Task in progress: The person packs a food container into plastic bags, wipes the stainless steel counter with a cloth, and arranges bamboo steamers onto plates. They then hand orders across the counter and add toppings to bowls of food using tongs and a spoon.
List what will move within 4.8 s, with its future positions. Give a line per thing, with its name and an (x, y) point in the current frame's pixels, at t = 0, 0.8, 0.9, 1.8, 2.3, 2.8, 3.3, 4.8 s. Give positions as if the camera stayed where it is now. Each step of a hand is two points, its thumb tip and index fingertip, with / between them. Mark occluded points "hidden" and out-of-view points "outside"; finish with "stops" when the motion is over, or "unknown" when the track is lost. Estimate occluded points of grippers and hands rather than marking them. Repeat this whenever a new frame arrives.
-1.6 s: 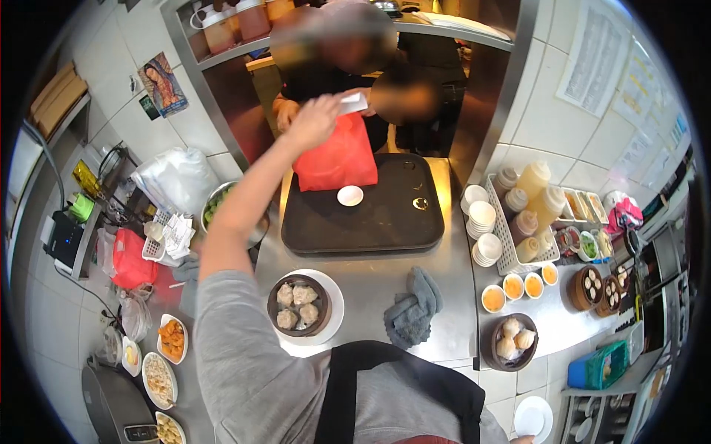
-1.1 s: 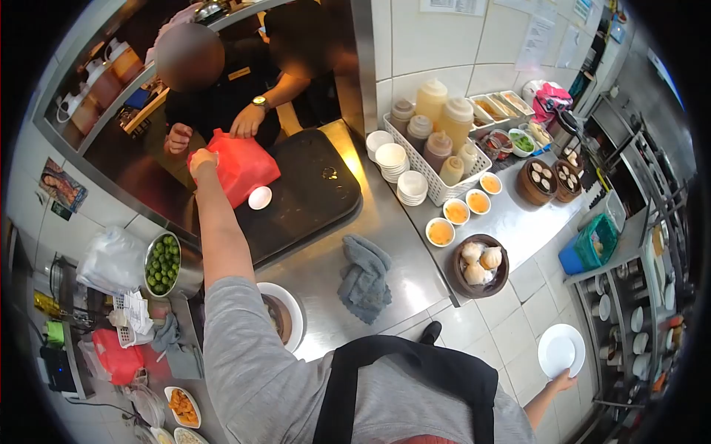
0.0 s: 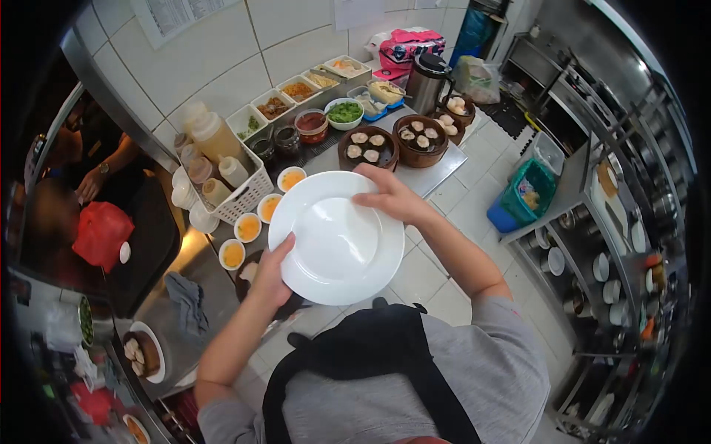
round white plate: (337, 238) (395, 213) (397, 207) (210, 325) (197, 323) (198, 334) (199, 314) (193, 292)
bamboo steamer of seaweed-wrapped dumplings: (420, 140) (414, 148) (393, 178) (189, 336) (178, 335) (182, 344) (184, 321) (167, 310)
bamboo steamer of seaweed-wrapped dumplings: (368, 151) (368, 151) (368, 151) (340, 123) (149, 346) (165, 341) (168, 316) (150, 308)
left hand: (285, 232)/(297, 223) (347, 212)/(365, 207) (341, 210)/(359, 201) (184, 374)/(183, 354) (162, 372)/(169, 356) (168, 379)/(174, 363) (163, 355)/(171, 344) (136, 384)/(142, 374)
right hand: (359, 192)/(354, 178) (432, 118)/(410, 108) (410, 138)/(386, 129) (359, 90)/(345, 82) (135, 321)/(131, 316) (148, 317)/(149, 307) (170, 282)/(163, 269) (161, 255)/(158, 251)

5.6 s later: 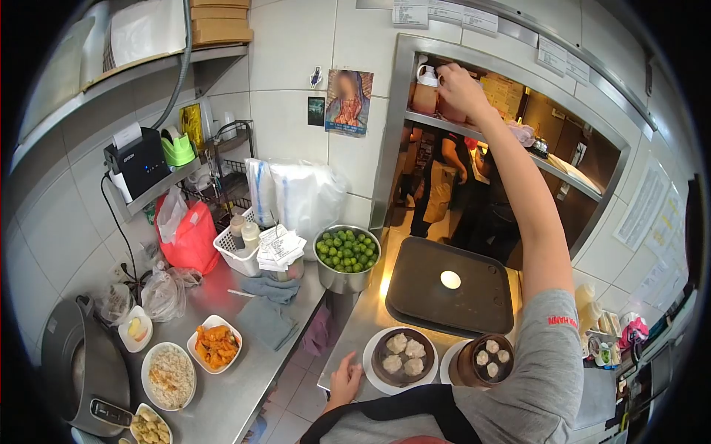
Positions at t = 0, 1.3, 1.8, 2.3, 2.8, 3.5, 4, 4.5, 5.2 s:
printed order ticket: (410, 13) hidden (408, 14) (405, 14) (305, 113) (332, 323) (331, 308) (281, 230) hidden
left hand: (359, 364)/(352, 352) (360, 365)/(351, 350) (359, 366)/(353, 350) (360, 366)/(355, 351) (324, 354)/(327, 340) (315, 309)/(324, 292) (314, 291)/(318, 279) (280, 212)/(272, 210) (276, 287)/(259, 280)
right hand: (439, 83)/(441, 73) (392, 34)/(401, 23) (386, 39)/(396, 18) (382, 40)/(390, 20) (344, 157)/(330, 139) (510, 388)/(506, 377) (506, 400)/(502, 388) (515, 402)/(512, 390) (632, 419)/(634, 415)

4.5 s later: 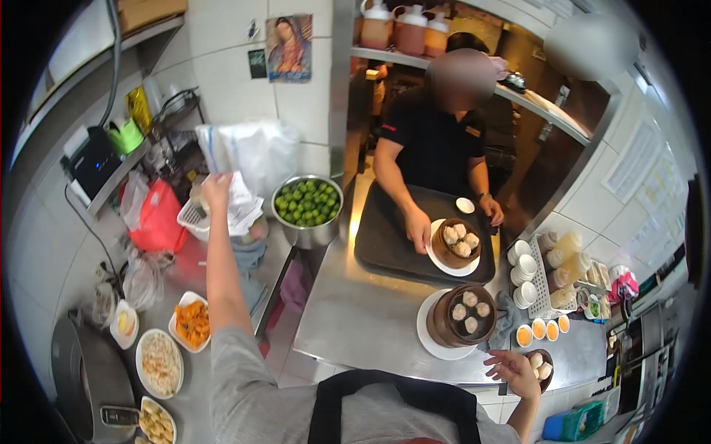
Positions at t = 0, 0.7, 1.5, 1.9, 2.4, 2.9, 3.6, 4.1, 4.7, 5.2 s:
round white plate: hidden hidden hidden hidden (562, 411) (529, 388) (479, 399) (481, 384) (420, 330) (437, 323)
bamboo steamer of three white dumplings: (535, 370) (535, 370) (535, 370) (535, 370) (535, 370) (533, 370) (530, 370) (521, 372) (423, 328) (443, 323)
left hand: (232, 175)/(225, 174) (233, 255)/(217, 251) (416, 424)/(400, 416) (449, 418)/(432, 409) (503, 400)/(499, 390) (526, 400)/(522, 389) (473, 400)/(465, 395) (471, 383)/(467, 376) (407, 344)/(401, 334) (492, 389)/(476, 383)
right hand: (495, 365)/(492, 350) (622, 387)/(624, 383) (556, 368)/(555, 369) (566, 362)/(565, 363) (576, 413)/(579, 403) (579, 359)/(580, 347) (551, 354)/(548, 346) (543, 354)/(536, 346) (530, 409)/(527, 412) (561, 364)/(562, 362)

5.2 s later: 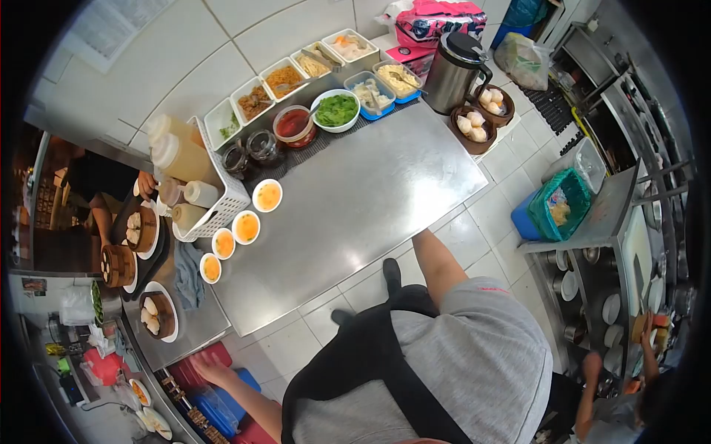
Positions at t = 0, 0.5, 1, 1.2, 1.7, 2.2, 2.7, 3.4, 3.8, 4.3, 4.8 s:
round white plate: hidden (402, 251) (454, 232) (429, 212) (442, 198) (463, 175) (380, 249) (278, 390) (203, 381) (158, 356) (153, 329)
bamboo steamer of three white dumplings: (493, 104) (493, 104) (493, 104) (493, 104) (519, 97) (475, 157) (373, 259) (271, 400) (196, 385) (152, 358) (149, 329)
bamboo steamer of three white dumplings: (472, 129) (472, 129) (472, 129) (472, 129) (472, 129) (472, 129) (475, 129) (285, 305) (158, 374) (138, 365) (133, 337)
left hand: (192, 357)/(191, 351) (329, 299)/(331, 289) (428, 231)/(431, 225) (402, 215)/(406, 208) (415, 193)/(419, 190) (431, 169)/(434, 162) (342, 303)/(348, 277) (262, 428)/(259, 412) (198, 416)/(198, 401) (147, 383)/(150, 372) (131, 348)/(137, 338)
right hand: (398, 197)/(403, 190) (430, 231)/(434, 215) (513, 198)/(509, 186) (516, 114)/(519, 112) (535, 96)/(534, 89) (504, 118)/(497, 108) (486, 123)/(489, 121) (291, 284)/(275, 262) (142, 372)/(140, 367) (120, 361)/(118, 354) (122, 336)/(123, 326)

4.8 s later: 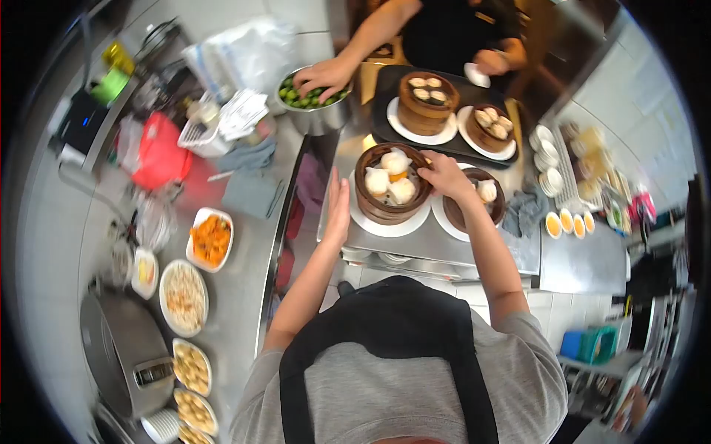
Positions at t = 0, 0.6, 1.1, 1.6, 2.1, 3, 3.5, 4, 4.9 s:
blue-grey wiping cloth: (524, 212) (524, 212) (524, 212) (524, 212) (524, 212) (524, 212) (524, 212) (524, 212) (530, 253)
left hand: (341, 184)/(343, 181) (328, 184)/(327, 167) (251, 226)/(252, 220) unknown
right hand: (423, 167)/(422, 159) (422, 55)/(425, 43) unknown

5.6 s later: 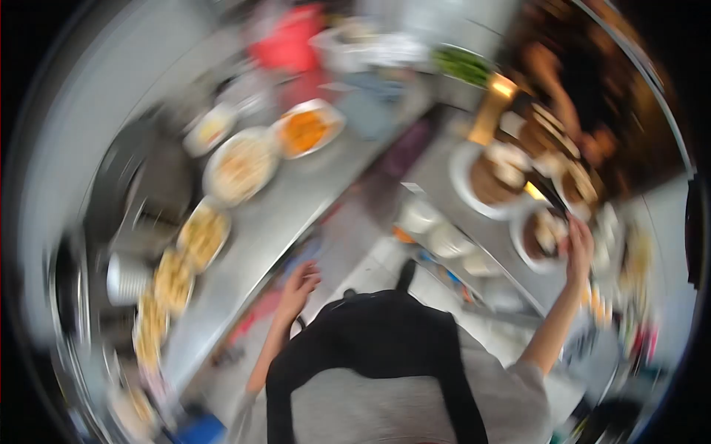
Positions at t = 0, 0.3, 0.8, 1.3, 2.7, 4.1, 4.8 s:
square white bowl of fried tofu: (173, 280) (173, 280) (173, 280) (185, 298) (183, 307) stops
metal tongs: hidden hidden hidden hidden (113, 375) (139, 309) (128, 314)
left hand: (314, 275)/(314, 259) (229, 346)/(230, 334) (177, 312)/(178, 307) (190, 325)/(183, 313) (116, 377)/(110, 371) (172, 354)/(172, 349) (174, 354)/(172, 349)
right hand: (572, 222)/(567, 214) (296, 297)/(280, 285) (221, 250)/(225, 244) (193, 258)/(184, 251) (178, 272)/(175, 256) (142, 305)/(143, 300) (125, 304)/(125, 301)

